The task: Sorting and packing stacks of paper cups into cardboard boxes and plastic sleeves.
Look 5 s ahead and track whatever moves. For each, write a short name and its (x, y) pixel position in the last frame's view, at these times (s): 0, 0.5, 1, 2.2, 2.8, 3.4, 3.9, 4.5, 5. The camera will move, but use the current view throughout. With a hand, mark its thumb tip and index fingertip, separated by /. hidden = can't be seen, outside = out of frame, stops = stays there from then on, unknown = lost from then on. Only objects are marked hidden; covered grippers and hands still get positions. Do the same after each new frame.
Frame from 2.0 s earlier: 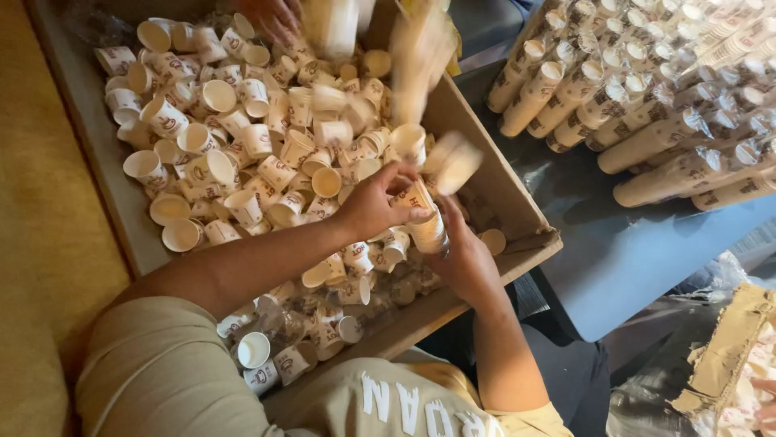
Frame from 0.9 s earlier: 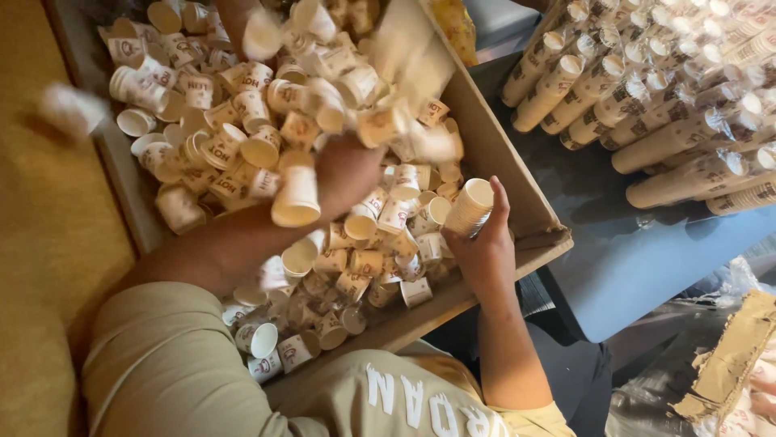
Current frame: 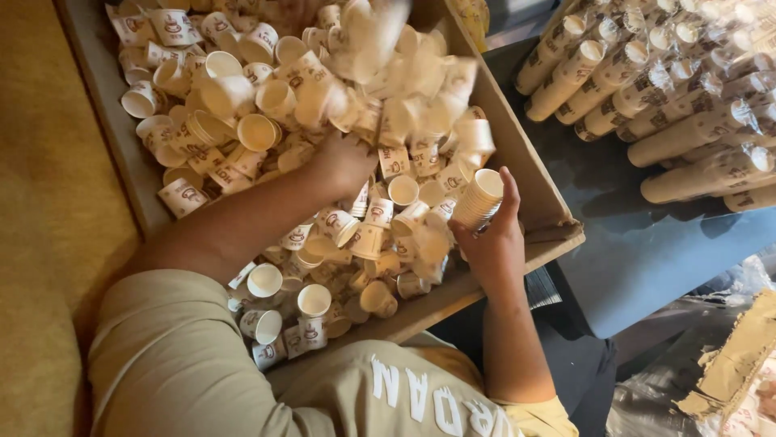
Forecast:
stack of white paper cups: (478, 200) (476, 199) (475, 201) (451, 210) (443, 219) (409, 246) (429, 205) (426, 241) (431, 245)
short stack of paper cups: hidden hidden hidden (615, 238) (615, 238) (615, 238) (615, 238) (650, 243) hidden
short stack of paper cups: hidden hidden hidden (402, 151) (420, 182) hidden hidden hidden hidden
left hand: (338, 201)/(360, 168) (377, 194)/(375, 182) (358, 226)/(366, 200) (392, 153)/(427, 143) (414, 178)/(436, 169) (387, 233)/(412, 203) (432, 234)/(446, 197) (439, 250)/(446, 218) (441, 254)/(455, 214)
right hand: (452, 224)/(510, 170) (450, 223)/(505, 168) (449, 223)/(508, 167) (440, 247)/(472, 184) (431, 248)/(461, 191) (418, 281)/(412, 221) (423, 258)/(458, 207) (629, 252)/(637, 246) (481, 259)/(489, 226)

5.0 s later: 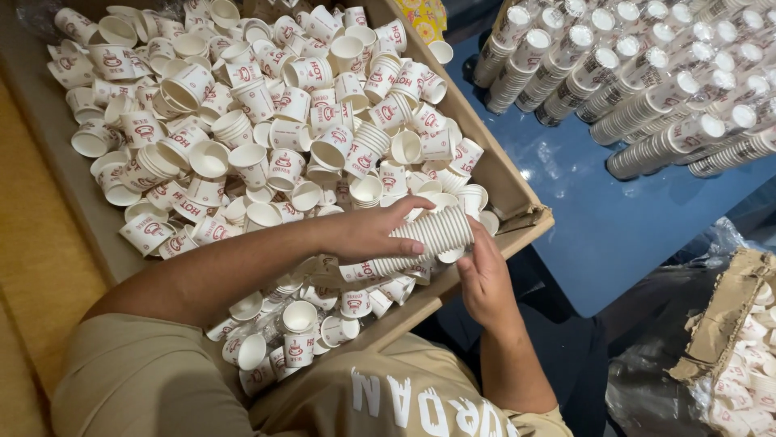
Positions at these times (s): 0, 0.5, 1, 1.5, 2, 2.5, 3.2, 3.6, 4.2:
stack of white paper cups: (410, 242) (431, 220) (456, 194) (570, 303) (550, 301) (565, 332) (541, 311) (513, 285) (424, 200)
clear plastic sleeve: hidden hidden hidden hidden hidden hidden (761, 353) (563, 243) (489, 188)
left hand: (421, 249)/(430, 208) (427, 250)/(426, 182) (436, 256)/(455, 153) (561, 345)/(587, 302) (535, 333)/(567, 292) (546, 366)/(583, 315) (522, 348)/(555, 277) (487, 323)/(532, 255) (430, 249)/(430, 169)
right hand: (458, 247)/(462, 215) (399, 271)/(480, 192) (429, 228)/(513, 171) (615, 425)/(649, 405) outside outside (702, 355)/(704, 362) (546, 264)/(553, 260) (463, 234)/(495, 203)

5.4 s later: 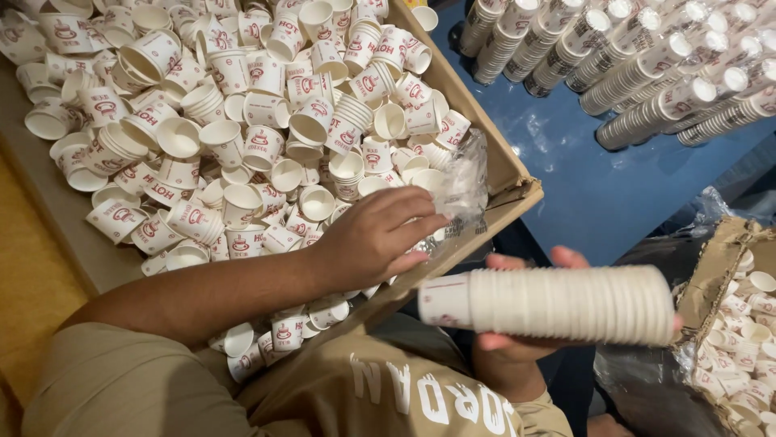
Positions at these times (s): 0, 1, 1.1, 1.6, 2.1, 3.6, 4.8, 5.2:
stack of white paper cups: (548, 303) (512, 308) (506, 300) (453, 240) (464, 260) (464, 267) (444, 241) (423, 246)
clear plastic sleeve: (458, 188) (434, 250) (428, 250) (397, 231) (412, 255) (414, 262) (423, 245) (423, 246)
left hand: (423, 258)/(442, 219) (422, 288)/(440, 237) (423, 291)/(443, 241) (422, 269)/(449, 196) (422, 286)/(461, 213) (426, 300)/(440, 240) (429, 274)/(442, 209) (432, 276)/(435, 209)
right hand: (497, 335)/(622, 292) (477, 318)/(538, 258) (458, 311)/(533, 269) (431, 297)/(514, 267) (457, 292)/(523, 249) (475, 303)/(528, 257) (445, 270)/(490, 215) (411, 285)/(416, 224)

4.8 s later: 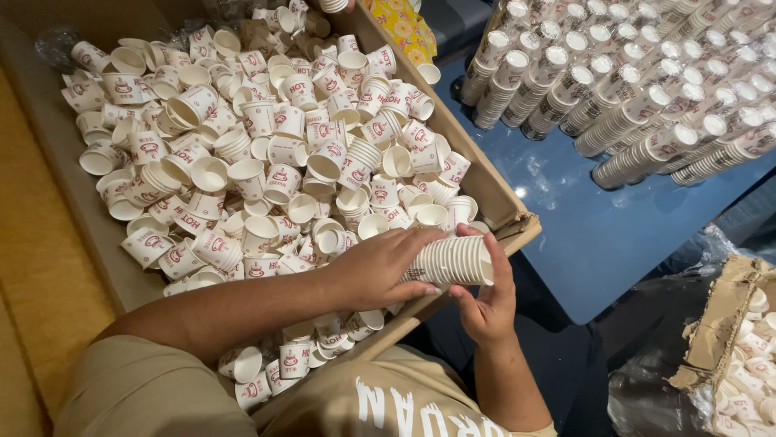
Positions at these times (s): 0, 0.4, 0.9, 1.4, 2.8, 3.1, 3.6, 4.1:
stack of white paper cups: (446, 261) (426, 266) (427, 275) (396, 235) (416, 277) (392, 277) (468, 262) (608, 198)
clear plastic sleeve: (427, 265) (426, 266) (437, 268) (396, 229) (416, 277) (392, 277) (468, 262) (608, 198)
left hand: (432, 292)/(443, 231) (435, 294)/(437, 231) (431, 277)/(436, 254) (391, 184)/(392, 183) (410, 215)/(421, 217) (395, 201)/(412, 215) (361, 135)/(362, 100) (382, 233)/(383, 223)
right hand: (448, 288)/(488, 235) (416, 302)/(420, 245) (452, 282)/(453, 267) (463, 266)/(484, 244) (406, 298)/(425, 281) (395, 283)/(421, 248) (435, 267)/(477, 217) (572, 200)/(605, 194)

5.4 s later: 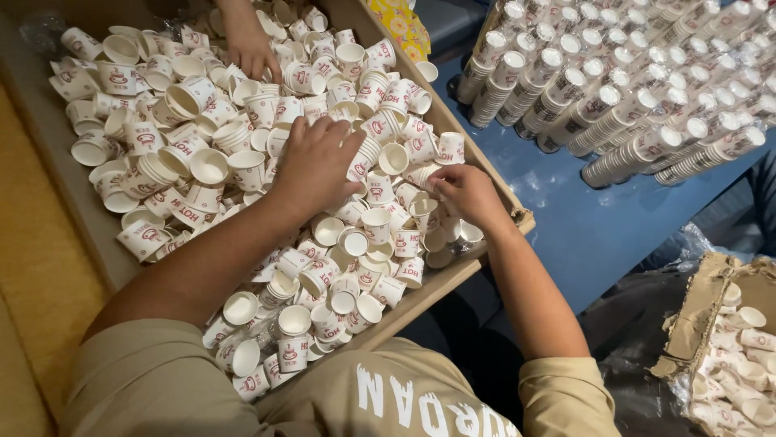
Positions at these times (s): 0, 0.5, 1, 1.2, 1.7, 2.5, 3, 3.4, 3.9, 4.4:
stack of white paper cups: (361, 158) (373, 156) (411, 195) (409, 196) (450, 191) (429, 189) (408, 202) (447, 180) (450, 182) (408, 201)
left hand: (359, 188)/(355, 130) (361, 186)/(378, 137) (401, 220)/(420, 160) (404, 221)/(410, 151) (387, 168)/(399, 123) (381, 157)/(382, 155) (401, 188)/(411, 176) (367, 172)/(378, 151) (398, 157)/(394, 160) (392, 177)/(416, 120)
right hand: (434, 185)/(433, 180) (430, 205)/(426, 175) (447, 205)/(456, 175) (429, 215)/(431, 181) (442, 212)/(484, 171) (418, 216)/(447, 166) (399, 235)/(425, 168) (433, 208)/(476, 167) (436, 212)/(482, 168) (408, 236)/(418, 191)

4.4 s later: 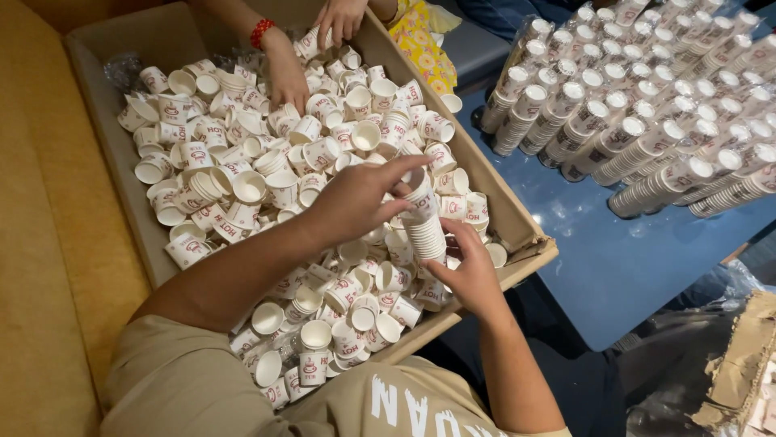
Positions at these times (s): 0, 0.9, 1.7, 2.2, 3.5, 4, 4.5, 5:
stack of white paper cups: (423, 231) (444, 223) (412, 247) (438, 235) (430, 236) (498, 223) (499, 217) (501, 211)
left hand: (409, 208)/(431, 156) (373, 237)/(362, 218) (415, 243)/(394, 233) (375, 185)/(369, 161) (413, 226)/(428, 181) (356, 241)/(359, 218) (305, 193)/(282, 194) (361, 252)/(363, 249)
right hand: (425, 264)/(435, 221) (428, 254)/(472, 197) (414, 279)/(431, 209) (418, 272)/(474, 199) (407, 281)/(469, 206) (464, 246)/(563, 217) (469, 248)/(564, 215) (470, 245)/(559, 216)

